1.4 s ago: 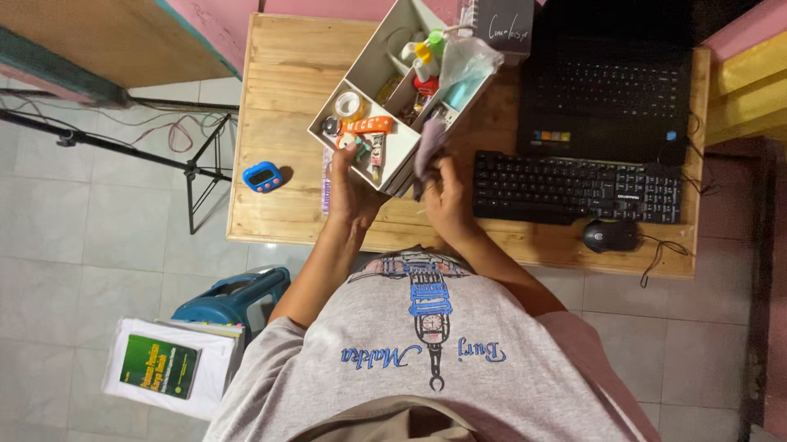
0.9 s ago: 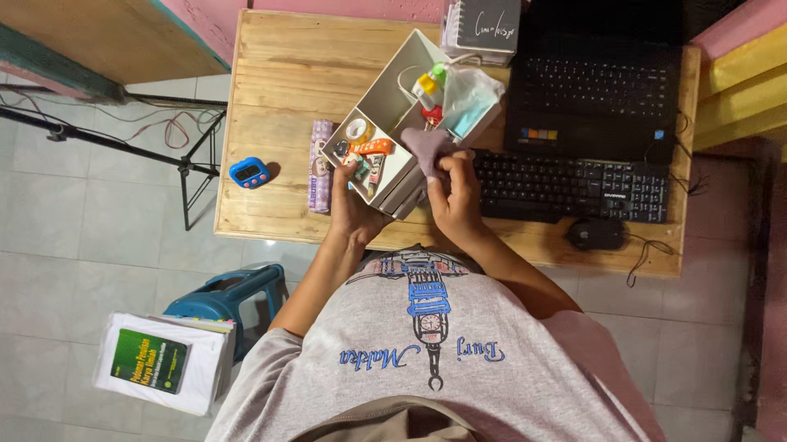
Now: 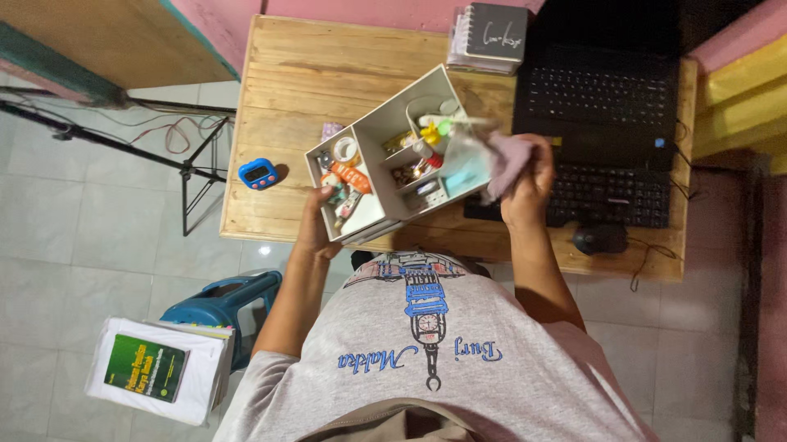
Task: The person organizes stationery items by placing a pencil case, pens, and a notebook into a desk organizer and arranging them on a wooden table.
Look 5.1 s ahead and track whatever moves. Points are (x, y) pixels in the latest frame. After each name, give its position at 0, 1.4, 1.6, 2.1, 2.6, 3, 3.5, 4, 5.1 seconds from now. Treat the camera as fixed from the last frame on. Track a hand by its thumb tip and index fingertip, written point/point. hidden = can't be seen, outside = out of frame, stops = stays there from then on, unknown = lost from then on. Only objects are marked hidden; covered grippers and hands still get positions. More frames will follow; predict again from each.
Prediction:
white desk organizer: (396, 155) (421, 224) (414, 223) (402, 214) (361, 154) (356, 118) (386, 100) (384, 75) (420, 11)
purple-grey cleaning cloth: (507, 162) (396, 179) (405, 170) (410, 159) (456, 154) (450, 152) (371, 213) (424, 191) (424, 191)
left hand: (328, 189)/(351, 175) (370, 237)/(370, 174) (364, 237)/(366, 174) (350, 228)/(359, 182) (301, 184)/(318, 173) (304, 156)/(330, 144) (335, 134)/(369, 129) (330, 87)/(348, 95) (377, 67)/(360, 19)
right hand: (514, 152)/(518, 143) (413, 178)/(395, 177) (432, 176)/(420, 175) (441, 171)/(436, 171) (421, 163)/(418, 148) (464, 151)/(459, 140) (388, 222)/(385, 216) (460, 139)/(466, 123) (460, 87)/(461, 79)

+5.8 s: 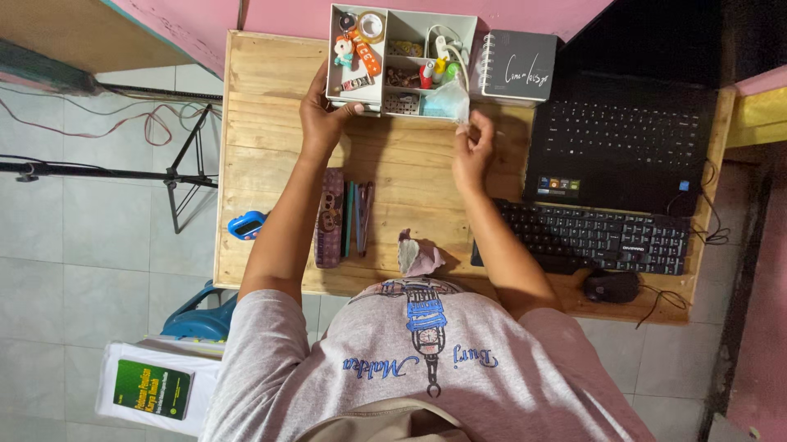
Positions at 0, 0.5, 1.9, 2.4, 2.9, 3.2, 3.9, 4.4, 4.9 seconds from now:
white desk organizer: (401, 64) (400, 60) (392, 61) (381, 45) stops
grey spiral notebook stack: (516, 66) (516, 66) (516, 66) (516, 66) (516, 66) (516, 66) (495, 31) (492, 31) (486, 48)
left hand: (364, 106)/(333, 57) (361, 104)/(331, 62) (356, 104)/(327, 67) (352, 113)/(298, 100) (426, 225)/(427, 195) (450, 170)/(440, 140) (481, 88)/(446, 57) (471, 84)/(434, 52) (460, 93)/(434, 75)
right hand: (458, 128)/(469, 111) (457, 113)/(467, 101) (428, 129)/(428, 114) (463, 168)/(463, 159) (450, 190)/(452, 177) (490, 139)/(495, 124) (525, 48)/(517, 54) (516, 55)/(517, 53) (519, 64)/(531, 59)

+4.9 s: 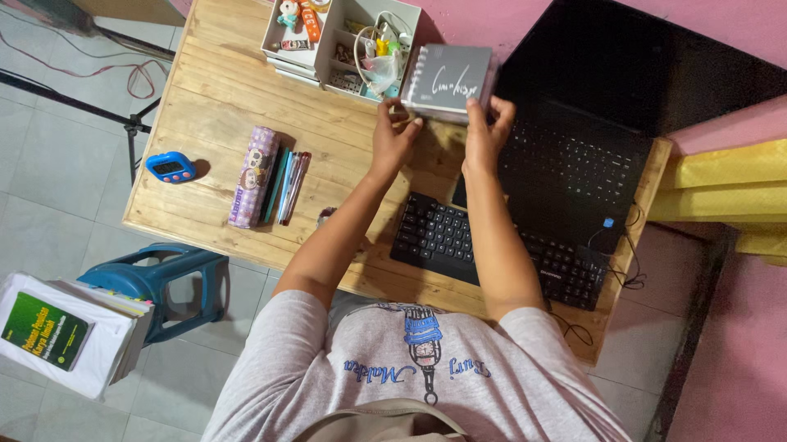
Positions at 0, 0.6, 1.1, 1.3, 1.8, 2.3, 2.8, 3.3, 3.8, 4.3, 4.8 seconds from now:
white desk organizer: (341, 44) (341, 44) (341, 44) (341, 44) (369, 28) (439, 64) (446, 79) (431, 79) stops
grey spiral notebook stack: (449, 81) (377, 172) (369, 175) (369, 167) (371, 161) (371, 161) (371, 161) (361, 168) (349, 157) (362, 144) (405, 162)
left hand: (419, 118)/(397, 96) (350, 200)/(336, 190) (333, 199)/(315, 182) (318, 176)/(301, 136) (322, 71)/(304, 25) (377, 95)/(371, 53) (373, 101)/(373, 63) (335, 186)/(308, 158) (315, 176)/(291, 153) (329, 164)/(304, 141) (372, 191)/(356, 170)
right hand: (472, 101)/(485, 100) (408, 191)/(417, 182) (406, 191)/(410, 189) (410, 146)/(411, 138) (409, 103)/(419, 102) (464, 122)/(476, 122) (469, 137)/(479, 136) (396, 184)/(401, 179) (367, 185)/(382, 177) (375, 172)/(379, 172) (425, 182)/(432, 176)

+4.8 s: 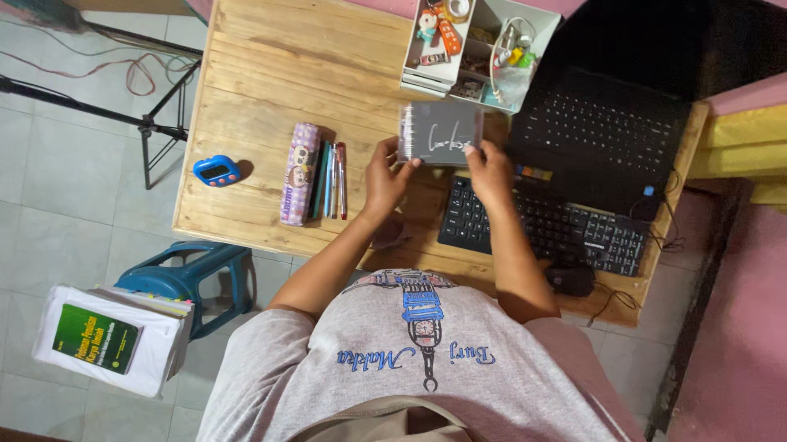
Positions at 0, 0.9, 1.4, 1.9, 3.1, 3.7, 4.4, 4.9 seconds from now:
grey spiral notebook stack: (440, 133) (449, 129) (356, 136) (318, 68) (368, 16) (370, 7) (366, 7) (339, 58)
left hand: (416, 159)/(399, 140) (420, 143)/(411, 129) (314, 150)/(303, 128) (270, 70)/(262, 56) (337, 4)/outside (347, 25)/outside (343, 31)/outside (349, 193)/(340, 156)
right hand: (468, 148)/(474, 143) (477, 160)/(491, 139) (379, 184)/(389, 160) (331, 112)/(343, 86) (347, 91)/(375, 69) (343, 83)/(375, 70) (347, 115)/(366, 91) (380, 209)/(376, 194)

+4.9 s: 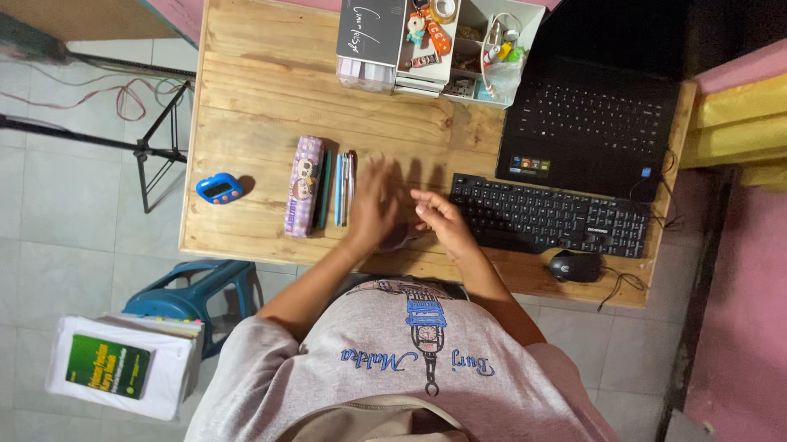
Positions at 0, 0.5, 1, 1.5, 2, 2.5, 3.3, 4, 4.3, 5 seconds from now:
purple-grey cleaning cloth: (396, 236) (390, 237) (385, 238) (400, 229) (390, 229) (387, 237) (457, 168) (463, 199) (440, 222) (393, 222)
purple checkered pencil case: (304, 185) (304, 185) (312, 182) (309, 168) (398, 188) (387, 186) (428, 197) (400, 200) (381, 201) (380, 206)
left hand: (394, 194)/(386, 159) (397, 235)/(394, 210) (317, 231)/(292, 217) (316, 211)/(297, 190) (373, 220)/(392, 215) (365, 217)/(390, 216) (402, 258)/(403, 226) (374, 241)/(323, 198) (340, 220)/(337, 191) (371, 234)/(378, 202)
right hand: (419, 207)/(412, 194) (410, 237)/(401, 224) (396, 258)/(384, 235) (401, 243)/(399, 233) (393, 250)/(392, 239) (390, 253)/(388, 235) (458, 190)/(460, 181) (460, 218)/(468, 199) (428, 239)/(432, 221) (381, 252)/(386, 214)

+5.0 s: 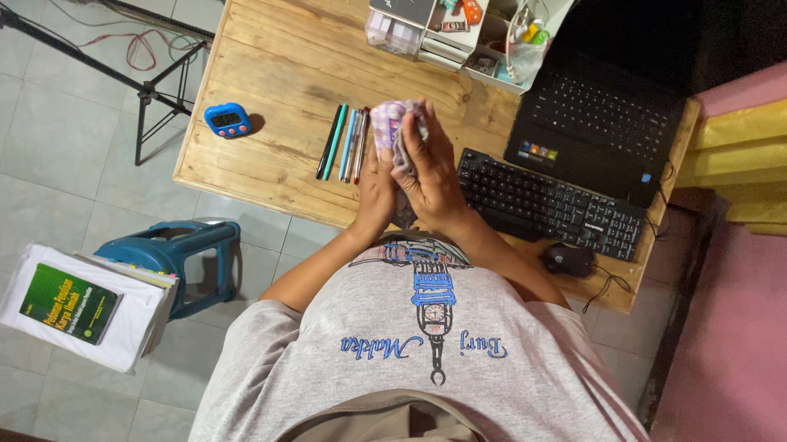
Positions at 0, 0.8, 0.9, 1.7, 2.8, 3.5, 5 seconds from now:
purple-grey cleaning cloth: (409, 138) (401, 155) (398, 165) (436, 140) (411, 201) (409, 195) (409, 195)
purple checkered pencil case: (391, 145) (369, 131) (364, 129) (380, 133) (367, 128) (482, 102) outside
left hand: (385, 149)/(395, 123) (394, 142)/(375, 112) (393, 142)/(367, 111) (358, 123)/(356, 105) (351, 130)/(329, 109) (446, 141)/(437, 109) (528, 17)/outside
right hand: (393, 166)/(408, 116) (393, 163)/(393, 129) (390, 172)/(391, 139) (419, 166)/(440, 122) (398, 174)/(412, 142) (511, 97)/(514, 80) outside

